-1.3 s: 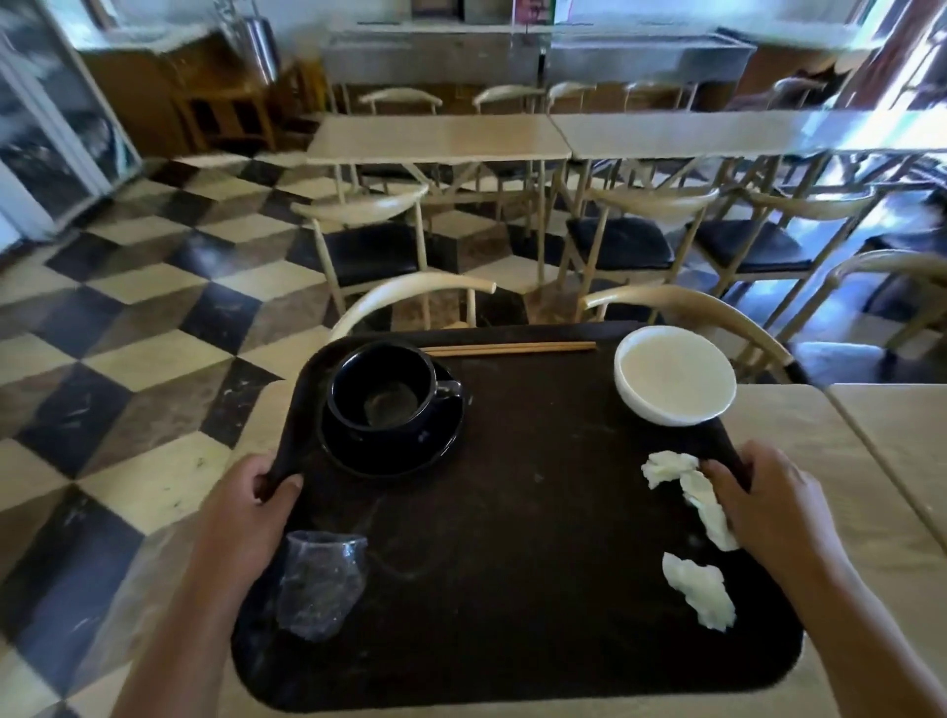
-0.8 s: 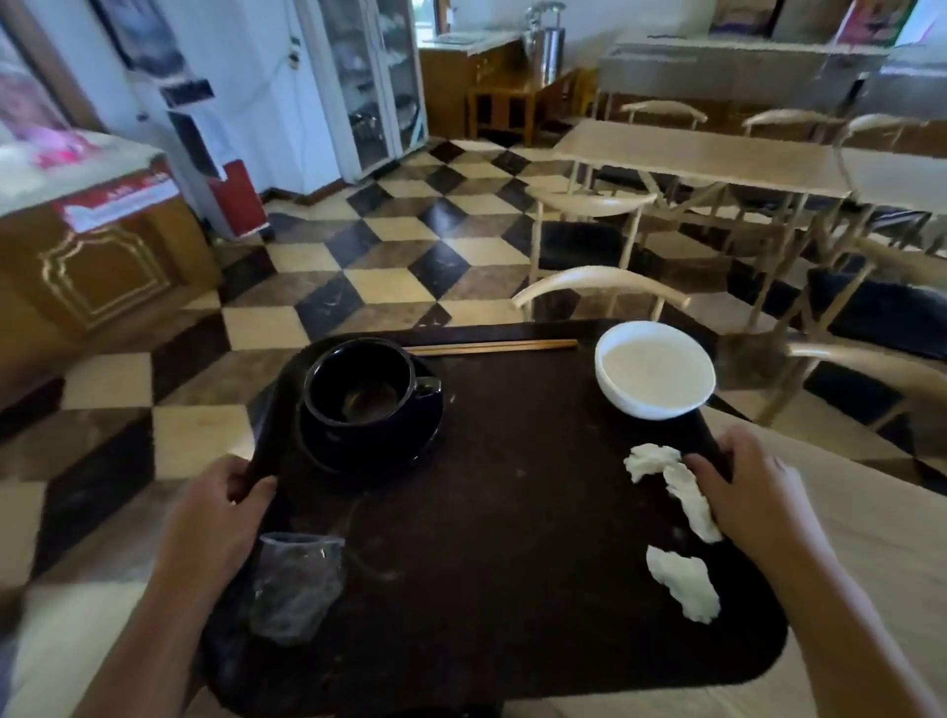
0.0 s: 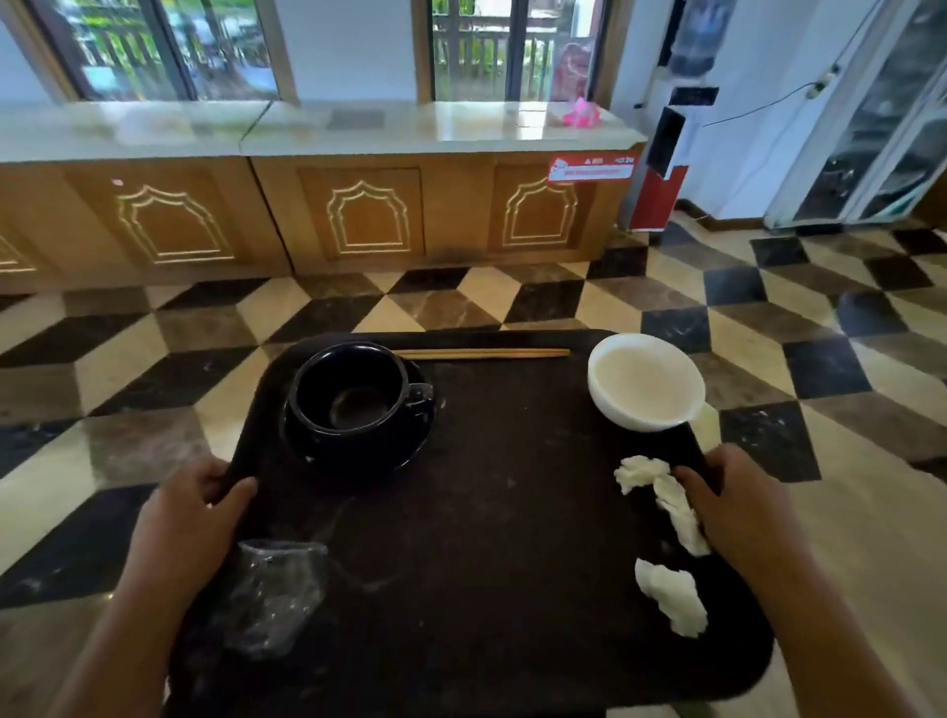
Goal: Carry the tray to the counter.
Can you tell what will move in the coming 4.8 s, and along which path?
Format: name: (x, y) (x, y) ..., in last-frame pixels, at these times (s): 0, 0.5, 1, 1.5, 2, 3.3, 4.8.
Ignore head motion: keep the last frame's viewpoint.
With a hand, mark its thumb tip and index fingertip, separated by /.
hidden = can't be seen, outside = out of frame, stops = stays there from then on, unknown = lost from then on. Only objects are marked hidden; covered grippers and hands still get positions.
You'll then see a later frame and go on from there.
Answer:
dark serving tray with dishes: (473, 518) (348, 416) (340, 319) (345, 234) (323, 189) (333, 119) (349, 130)
left hand: (256, 477)/(249, 478) (145, 411)/(143, 409) (183, 311)/(179, 314) (226, 231)/(222, 235) (232, 185)/(229, 187) (272, 115)/(271, 116) (304, 127)/(302, 131)
right hand: (677, 466)/(696, 475) (505, 354)/(516, 359) (459, 282)/(468, 285) (433, 206)/(441, 210) (398, 171)/(403, 172) (385, 111)/(389, 111) (393, 128)/(395, 129)

